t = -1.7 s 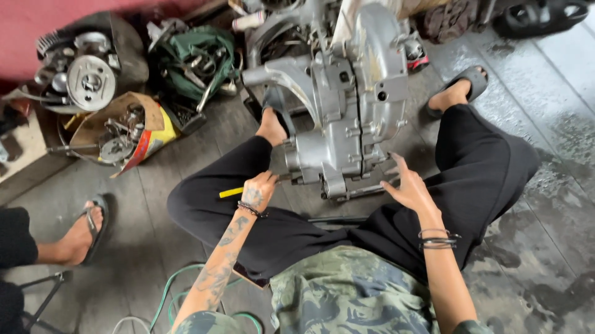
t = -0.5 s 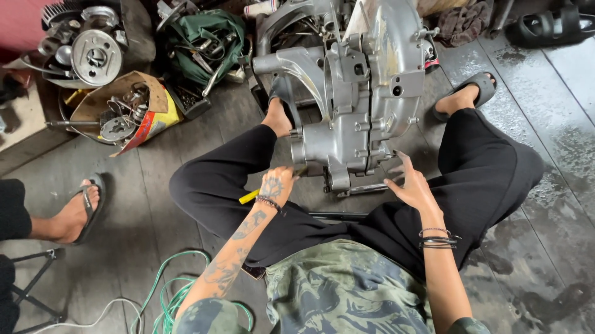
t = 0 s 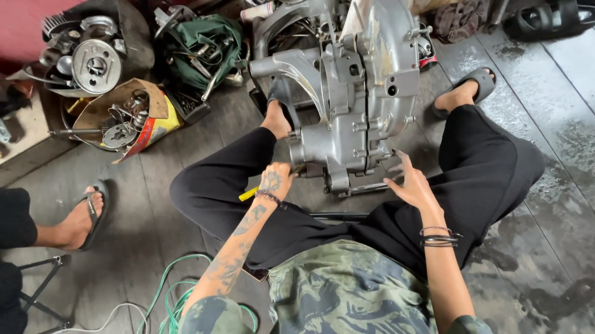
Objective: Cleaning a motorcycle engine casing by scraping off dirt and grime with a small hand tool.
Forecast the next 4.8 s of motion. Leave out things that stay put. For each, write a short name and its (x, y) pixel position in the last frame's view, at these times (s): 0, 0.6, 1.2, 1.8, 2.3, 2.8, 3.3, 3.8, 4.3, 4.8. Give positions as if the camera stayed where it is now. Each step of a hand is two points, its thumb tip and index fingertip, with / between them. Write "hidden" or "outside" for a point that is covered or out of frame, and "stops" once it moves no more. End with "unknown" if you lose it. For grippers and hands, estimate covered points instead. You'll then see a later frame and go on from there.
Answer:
yellow-handled scraping tool: (270, 184) (273, 195) (346, 174) (346, 121) (331, 122) (337, 103) (346, 106) (351, 133) (348, 136) (353, 122)
left hand: (295, 176)/(288, 176) (296, 189)/(292, 183) (352, 153)/(331, 137) (305, 84)/(309, 86) (326, 101)/(327, 88) (320, 104)/(329, 100) (316, 103)/(327, 104) (316, 102)/(325, 101) (311, 108)/(322, 105) (310, 107)/(324, 105)
right hand: (387, 183)/(399, 153) (387, 183)/(399, 153) (343, 187)/(344, 174) (349, 138)/(348, 125) (337, 140)/(337, 136) (340, 124)/(337, 120) (351, 124)/(345, 116) (351, 146)/(350, 136) (351, 149)/(348, 143) (353, 139)/(350, 128)

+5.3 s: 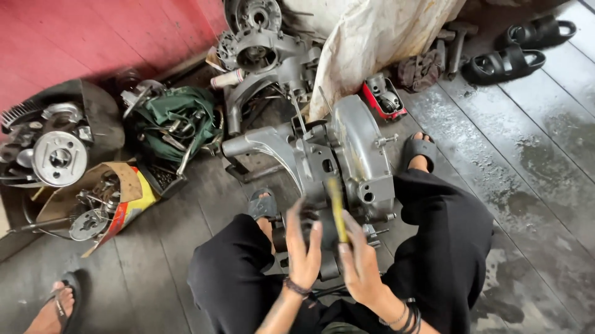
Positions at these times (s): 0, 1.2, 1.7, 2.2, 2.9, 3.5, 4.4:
yellow-handled scraping tool: (338, 213) (267, 171) (254, 174) (261, 172) (272, 129) (261, 131) (255, 142)
left hand: (318, 223)/(304, 197) (282, 176)/(301, 168) (268, 180)/(290, 170) (286, 177)/(286, 174) (292, 153)/(290, 141) (280, 147)/(278, 142) (275, 151)/(273, 146)
right hand: (343, 248)/(342, 215) (370, 128)/(365, 123) (372, 134)/(367, 127) (372, 135)/(368, 129) stops

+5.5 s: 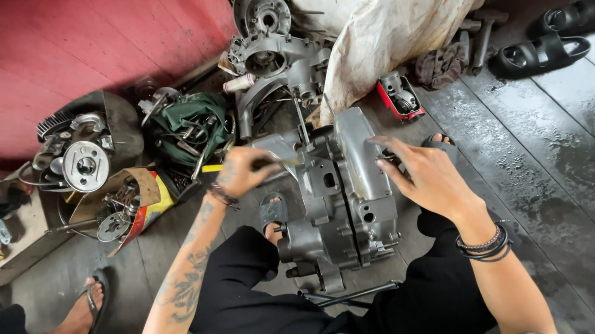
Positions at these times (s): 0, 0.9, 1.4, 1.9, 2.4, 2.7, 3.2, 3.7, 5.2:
yellow-handled scraping tool: (249, 165) (276, 141) (292, 130) (289, 129) (291, 122) (285, 132) (281, 131) (261, 133) (278, 127)
left hand: (276, 165)/(272, 157) (304, 153)/(305, 141) (311, 154)/(314, 136) (312, 145)/(309, 132) (306, 140)/(310, 128) (303, 146)/(303, 137) (302, 145)/(301, 136) (287, 141)/(283, 136) (302, 129)/(303, 121)

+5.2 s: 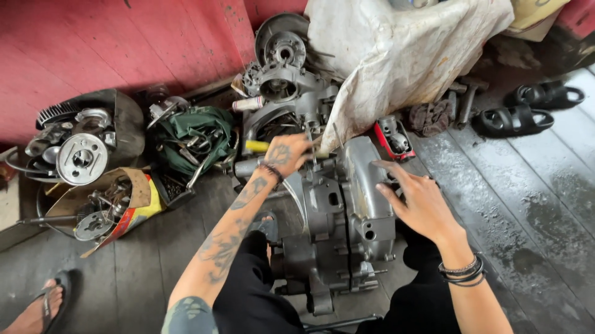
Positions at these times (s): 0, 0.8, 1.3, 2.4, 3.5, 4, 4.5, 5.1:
yellow-handled scraping tool: (286, 150) (286, 165) (287, 164) (281, 169) (274, 167) (275, 174) (271, 171) (282, 163)
left hand: (309, 155)/(310, 148) (309, 162)/(305, 160) (301, 167)/(297, 165) (301, 169)/(295, 166) (297, 172)/(291, 165) (300, 185)/(297, 168) (297, 169)/(290, 163) (297, 150)/(285, 118)

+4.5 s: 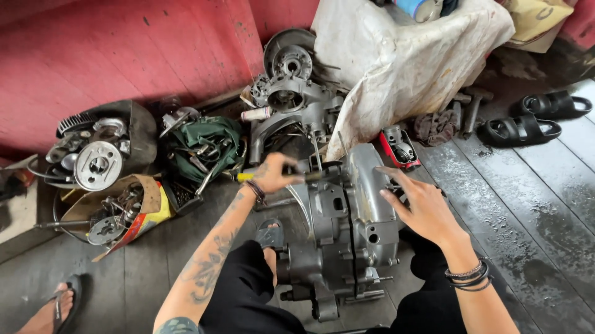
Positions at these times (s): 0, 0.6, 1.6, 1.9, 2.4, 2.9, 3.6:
yellow-handled scraping tool: (279, 176) (290, 168) (444, 161) (429, 131) (417, 126) (414, 131) (428, 147)
left hand: (304, 175)/(298, 169) (304, 155)/(293, 125) (374, 204)/(354, 198) (389, 237)/(362, 230) (390, 237)/(368, 236) (388, 236)/(369, 225) (384, 237)/(365, 234)
right hand: (385, 192)/(380, 170) (388, 187)/(386, 169) (411, 158)/(429, 160) (389, 145)/(412, 145) (384, 143)/(404, 135) (381, 147)/(401, 138) (391, 171)/(410, 150)

